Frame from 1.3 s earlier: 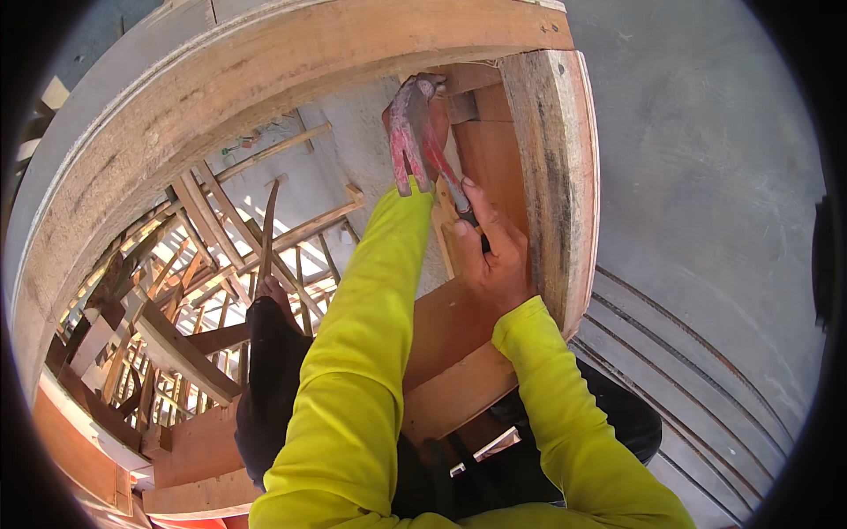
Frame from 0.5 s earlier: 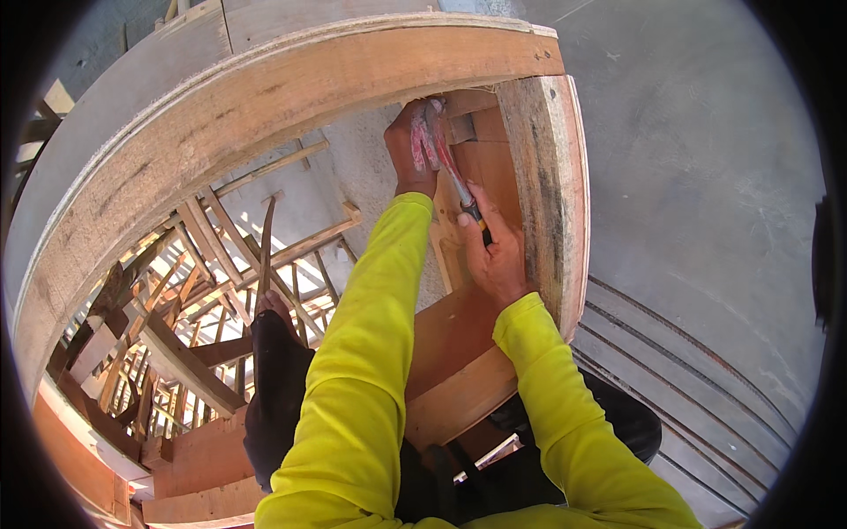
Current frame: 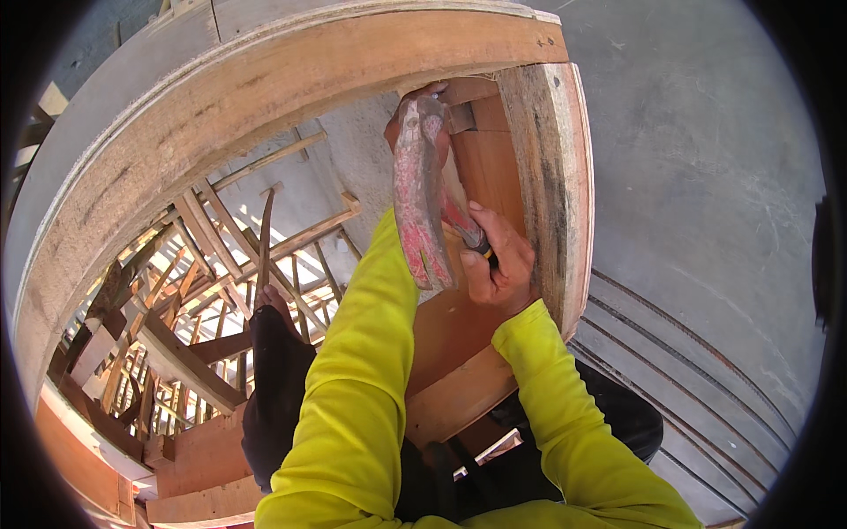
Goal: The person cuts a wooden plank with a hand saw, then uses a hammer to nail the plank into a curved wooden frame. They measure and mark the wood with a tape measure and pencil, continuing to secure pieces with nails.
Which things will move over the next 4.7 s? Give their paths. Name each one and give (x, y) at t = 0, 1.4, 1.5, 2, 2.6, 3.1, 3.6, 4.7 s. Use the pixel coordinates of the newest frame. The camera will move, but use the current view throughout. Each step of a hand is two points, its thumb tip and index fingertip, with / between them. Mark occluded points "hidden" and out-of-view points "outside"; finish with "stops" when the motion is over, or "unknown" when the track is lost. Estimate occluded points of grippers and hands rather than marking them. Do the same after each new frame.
red claw hammer with black and yellow grip: (458, 222) (462, 228) (461, 171) (436, 211) (437, 167) (372, 228) (444, 147) (402, 212)
left hand: (436, 105)/(439, 88) (435, 117)/(438, 91) (438, 114)/(439, 87) (403, 108)/(411, 89) (88, 304)/(58, 264) (30, 231)/(36, 207) stops
right hand: (463, 240)/(473, 198) (465, 230)/(473, 191) (466, 214)/(472, 181) (457, 233)/(462, 195) (440, 226)/(452, 188) (414, 243)/(422, 209) (450, 188)/(463, 178) (423, 233)/(441, 210)

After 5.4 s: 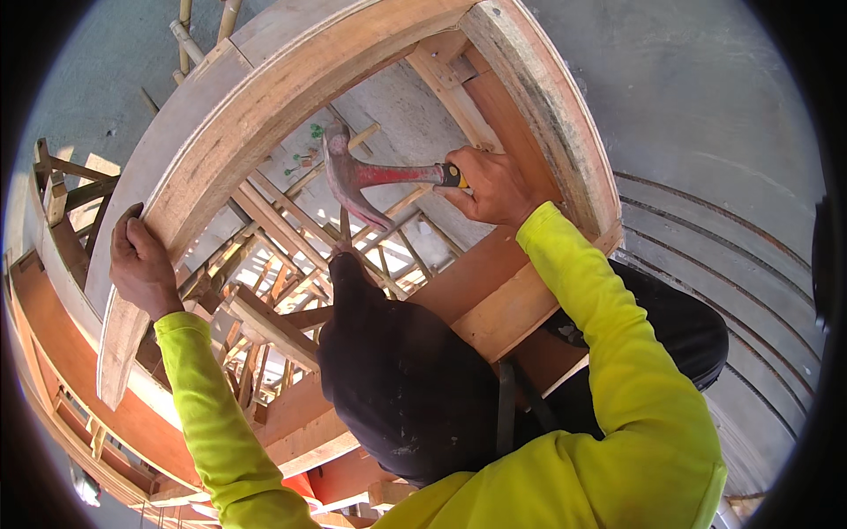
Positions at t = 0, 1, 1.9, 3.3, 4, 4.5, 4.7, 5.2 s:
red claw hammer with black and yellow grip: (404, 175) (466, 97) (405, 140) (401, 135) (419, 125) (461, 101) (429, 108) (448, 112)
right hand: (437, 185)/(450, 158) (464, 137)/(480, 131) (438, 161)/(453, 145) (431, 153)/(450, 142) (443, 155)/(459, 144) (459, 137)/(478, 131) (449, 140)/(471, 135) (455, 131)/(472, 126)

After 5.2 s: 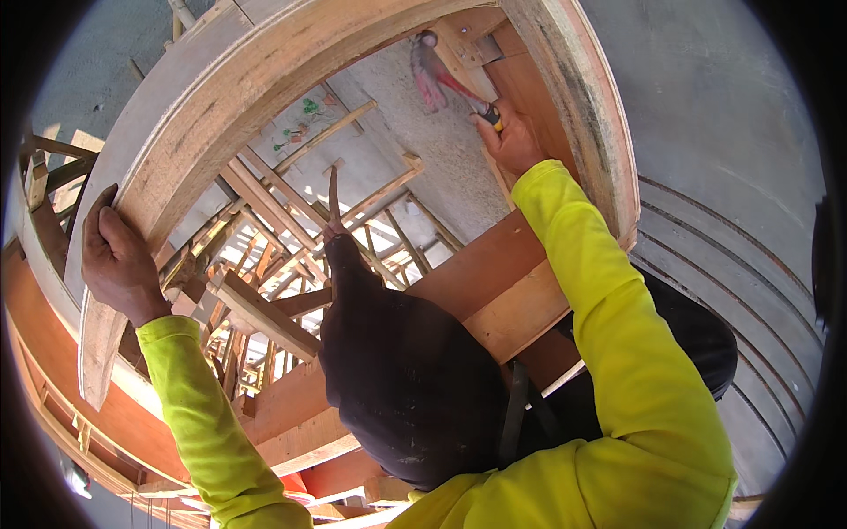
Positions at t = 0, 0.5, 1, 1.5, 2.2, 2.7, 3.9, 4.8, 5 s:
red claw hammer with black and yellow grip: (466, 93) (454, 85) (463, 108) (630, 184) (630, 188) (631, 184) (630, 165) (631, 211) (631, 211)
left hand: (103, 211)/(110, 189) (102, 204)/(108, 184) (101, 197)/(98, 192) (110, 180)/(102, 173) (304, 436)/(283, 427) (304, 420)/(306, 407) (300, 403)/(304, 400) (313, 416)/(319, 417) (308, 415)/(315, 414)
right hand: (472, 114)/(489, 110) (464, 114)/(482, 112) (482, 138)/(506, 150) (650, 211)/(661, 205) (625, 220)/(634, 203) (615, 215)/(630, 192) (629, 191)/(636, 162) (566, 49)/(588, 28) (569, 54)/(593, 30)

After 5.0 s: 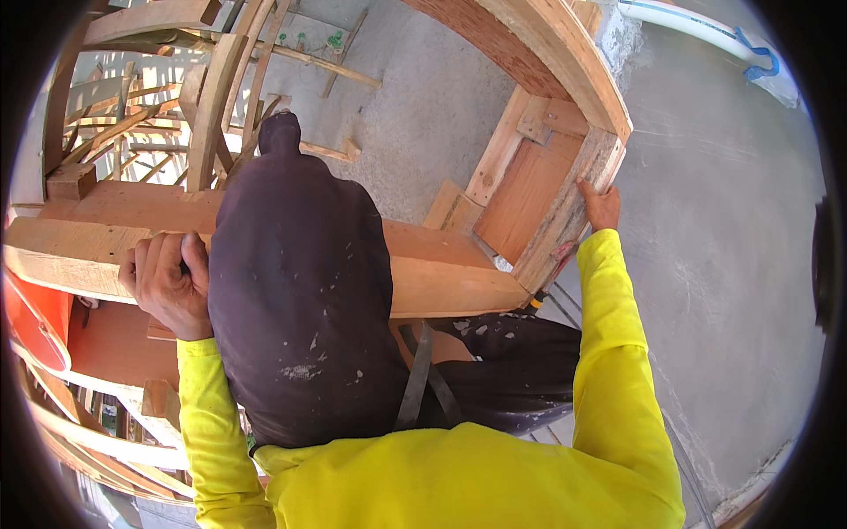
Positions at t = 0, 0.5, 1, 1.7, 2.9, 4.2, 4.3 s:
white and orange tape measure: (87, 298) (87, 298) (87, 298) hidden (83, 304) (127, 379) (154, 403)
left hand: (189, 218)/(189, 230) (197, 197)/(191, 209) (154, 353)/(147, 334) (159, 416)/(141, 415) (106, 309)/(90, 298) (141, 399)/(97, 360) (176, 440)/(116, 377)
right hand: (579, 179)/(598, 183) (593, 193)/(626, 175) (598, 219)/(628, 206) (606, 194)/(631, 180) (612, 253)/(638, 237) (531, 394)/(578, 356) (493, 421)/(545, 373)

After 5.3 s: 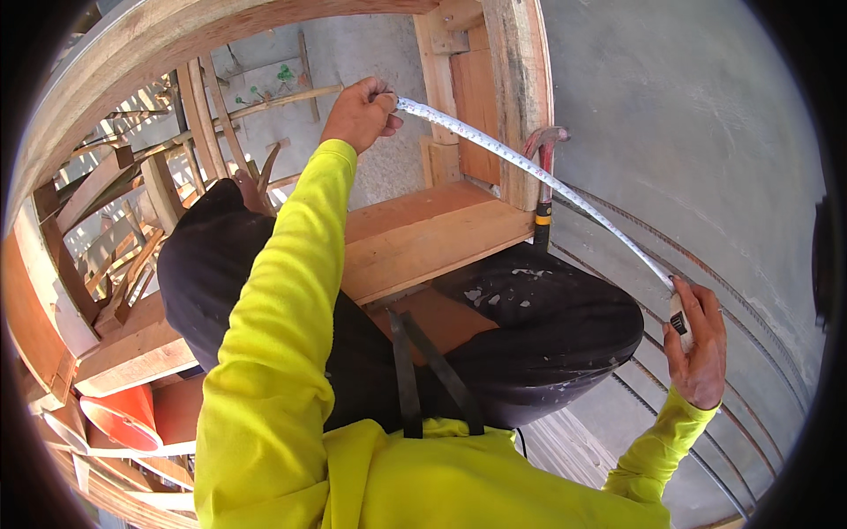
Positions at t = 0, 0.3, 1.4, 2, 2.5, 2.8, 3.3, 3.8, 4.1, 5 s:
white and orange tape measure: (679, 321) (679, 330) (630, 259) (633, 249) (631, 252) (631, 251) (632, 250) (631, 249) (629, 249) (688, 300)
left hand: (399, 103)/(405, 107) (418, 162)/(418, 153) (417, 142)/(411, 137) (418, 143)/(412, 138) (416, 141)/(411, 137) (414, 140)/(409, 137) (414, 139)/(409, 135) (412, 138)/(408, 134) (411, 136)/(408, 133) (339, 63)/(357, 74)
right hand: (669, 331)/(678, 281) (670, 341)/(680, 293) (620, 266)/(637, 255) (625, 256)/(638, 245) (625, 262)/(638, 250) (628, 262)/(635, 240) (628, 259)/(637, 240) (630, 260)/(636, 239) (627, 260)/(634, 237) (689, 290)/(680, 253)

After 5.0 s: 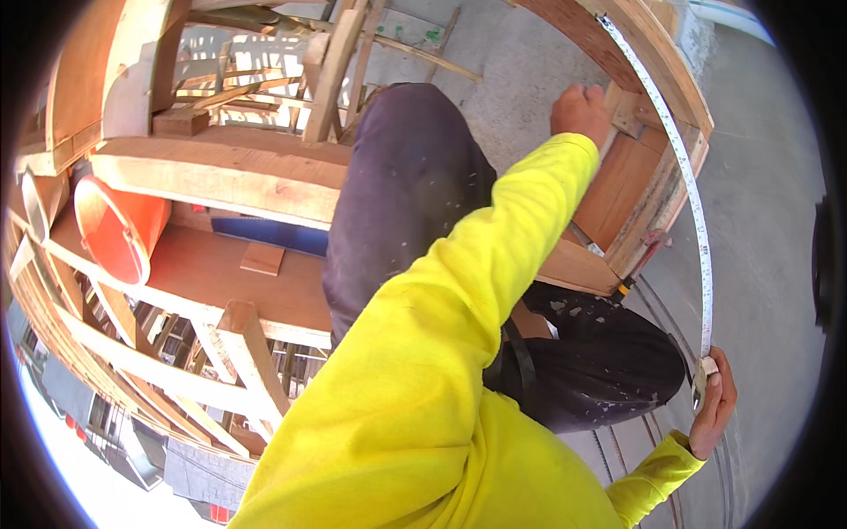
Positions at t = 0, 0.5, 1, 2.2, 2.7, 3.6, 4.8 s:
white and orange tape measure: (704, 380) (611, 354) (659, 448) (717, 416) (777, 376) (803, 323) (207, 222)
short wooden plank: (257, 368) (257, 368) (254, 366) (216, 349) (218, 379) (185, 328) (187, 309)
left hand: (595, 94)/(590, 107) (578, 343)/(594, 330) (265, 341)/(218, 339) (228, 312)/(186, 312) (216, 303)/(185, 301) (191, 236)/(146, 235) (229, 240)/(180, 205)
right hand: (710, 370)/(709, 351) (626, 369)/(641, 302) (653, 478)/(713, 413) (722, 439)/(758, 391) unknown

